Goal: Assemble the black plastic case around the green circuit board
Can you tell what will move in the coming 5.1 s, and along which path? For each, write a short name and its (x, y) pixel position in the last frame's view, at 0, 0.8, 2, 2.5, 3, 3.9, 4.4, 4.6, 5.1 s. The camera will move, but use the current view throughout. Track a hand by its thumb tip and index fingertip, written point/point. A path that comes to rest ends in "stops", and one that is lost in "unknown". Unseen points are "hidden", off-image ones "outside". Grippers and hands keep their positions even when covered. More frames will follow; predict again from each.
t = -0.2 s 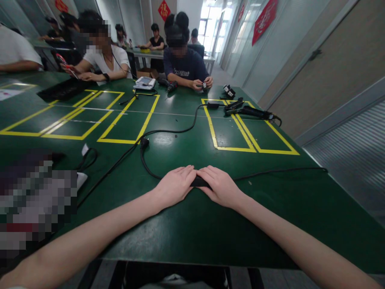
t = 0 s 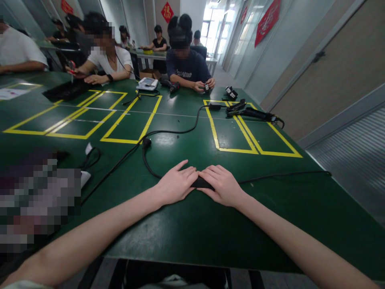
green circuit board with power cord: hidden hidden hidden hidden (290, 152) (245, 169) (212, 181) (206, 193) (205, 191)
black plastic case top cover: (201, 181) (202, 181) (280, 143) (283, 145) (285, 147) (242, 159) (211, 167) (202, 175) (200, 176)
black plastic case base: (202, 189) (202, 187) (279, 147) (280, 151) (280, 155) (238, 174) (203, 190) (198, 203) (196, 201)
left hand: (195, 187)/(198, 178) (196, 184)/(192, 178) (193, 184)/(178, 188) (195, 187)/(181, 193) (195, 186)/(180, 192) (194, 185)/(179, 191) (195, 186)/(185, 187) (197, 203)/(200, 181) (194, 196)/(193, 187)
right hand: (197, 188)/(194, 178) (201, 191)/(198, 178) (276, 145)/(283, 142) unknown

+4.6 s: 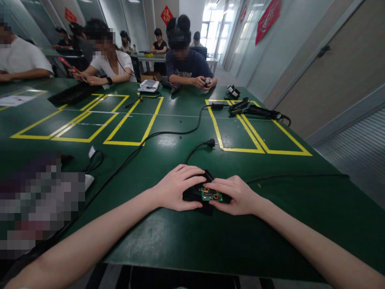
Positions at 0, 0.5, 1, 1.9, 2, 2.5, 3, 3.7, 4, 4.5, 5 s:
green circuit board with power cord: (212, 195) (210, 193) (209, 178) (195, 178) (195, 178) (194, 176) (193, 175) (196, 174) (198, 188) (198, 179) (198, 181)
black plastic case top cover: (206, 176) (204, 177) (202, 167) (200, 167) (199, 166) (196, 164) stops
black plastic case base: (203, 206) (201, 204) (201, 204) (202, 192) (200, 190) stops
left hand: (203, 205)/(205, 183) (199, 198)/(198, 189) (201, 193)/(199, 178) (184, 175)/(174, 181) (185, 175)/(174, 180) (183, 175)/(187, 165) (184, 175)/(188, 169) (183, 173)/(183, 173) (184, 185)/(182, 186) (186, 179)/(185, 179) (188, 179)/(187, 182)
right hand: (210, 200)/(201, 189) (209, 198)/(203, 188) (209, 181)/(211, 172) (209, 187)/(200, 173) (208, 186)/(199, 173) (207, 183)/(196, 171) (202, 195)/(195, 175) (217, 176)/(215, 178) (216, 184)/(215, 186) (216, 178)/(210, 179) (214, 182)/(209, 181)

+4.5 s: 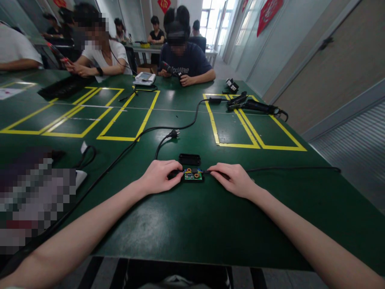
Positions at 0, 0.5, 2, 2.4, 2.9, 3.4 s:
black plastic case top cover: (190, 159) (190, 159) (195, 166) (195, 168) (194, 175) (193, 176)
left hand: (181, 174)/(181, 174) (183, 174)/(182, 177) (187, 185)/(195, 160) (188, 184)/(193, 164) (188, 184)/(188, 175) (191, 183)/(191, 174)
right hand: (211, 173)/(206, 174) (209, 177)/(204, 176) (207, 170)/(199, 162) (207, 171)/(201, 166) (204, 185)/(199, 177) (200, 187)/(194, 175)

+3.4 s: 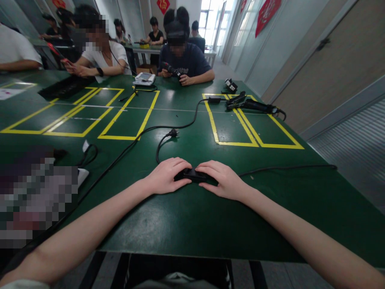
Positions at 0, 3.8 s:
black plastic case base: (196, 179) (282, 151)
right hand: (200, 184)/(194, 173) (296, 152)/(301, 154)

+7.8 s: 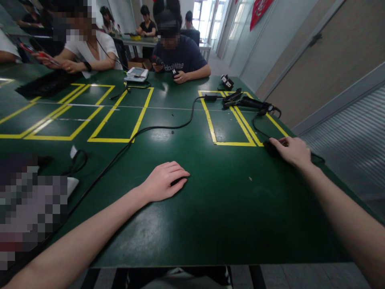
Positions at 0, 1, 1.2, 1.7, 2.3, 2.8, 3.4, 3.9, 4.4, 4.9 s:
green circuit board with power cord: (283, 142) (201, 165) (177, 171) (178, 167) (181, 166) (182, 163) (178, 171) (179, 167) (178, 174) (179, 175)
black plastic case top cover: hidden (174, 184) (173, 187) (179, 156) stops
black plastic case base: (273, 148) (172, 203) (171, 203) (173, 193) (177, 191) (177, 191) (177, 191) (179, 181) stops
left hand: (187, 179)/(191, 178) (180, 169)/(183, 164) (180, 176)/(185, 163) (171, 165)/(176, 165) (173, 165)/(170, 166) (172, 164)/(170, 165) (169, 178)/(175, 166) (176, 170)/(175, 161) (165, 164)/(161, 174) (164, 172)/(161, 177)
right hand: (269, 136)/(278, 145) (160, 196)/(163, 171) (181, 183)/(179, 168) (185, 208)/(177, 205) (195, 164)/(194, 165) (198, 164)/(194, 163) (193, 171)/(192, 171) (194, 167)/(193, 166) (194, 173)/(196, 175) (192, 174)/(193, 174)

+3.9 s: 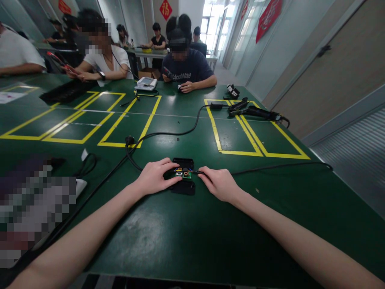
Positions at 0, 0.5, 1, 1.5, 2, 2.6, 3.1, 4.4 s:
green circuit board with power cord: (183, 173) (182, 181) (183, 182) (183, 180) (186, 181) (186, 181) (186, 181) hidden
black plastic case top cover: (183, 163) (183, 163) (183, 163) (183, 163) (183, 163) (184, 163) (188, 169) (186, 179)
left hand: (180, 177)/(179, 167) (169, 170)/(165, 180) (168, 178)/(165, 183) (175, 165)/(165, 176) (179, 169)/(171, 177) (185, 180)/(178, 158) (185, 190)/(187, 163) (186, 187)/(181, 183)
right hand: (198, 175)/(197, 173) (198, 181)/(200, 182) (196, 182)/(197, 182) (197, 178)/(199, 182) (195, 175)/(197, 170) (195, 176)/(191, 164) (202, 174)/(195, 166) (196, 189)/(192, 181)

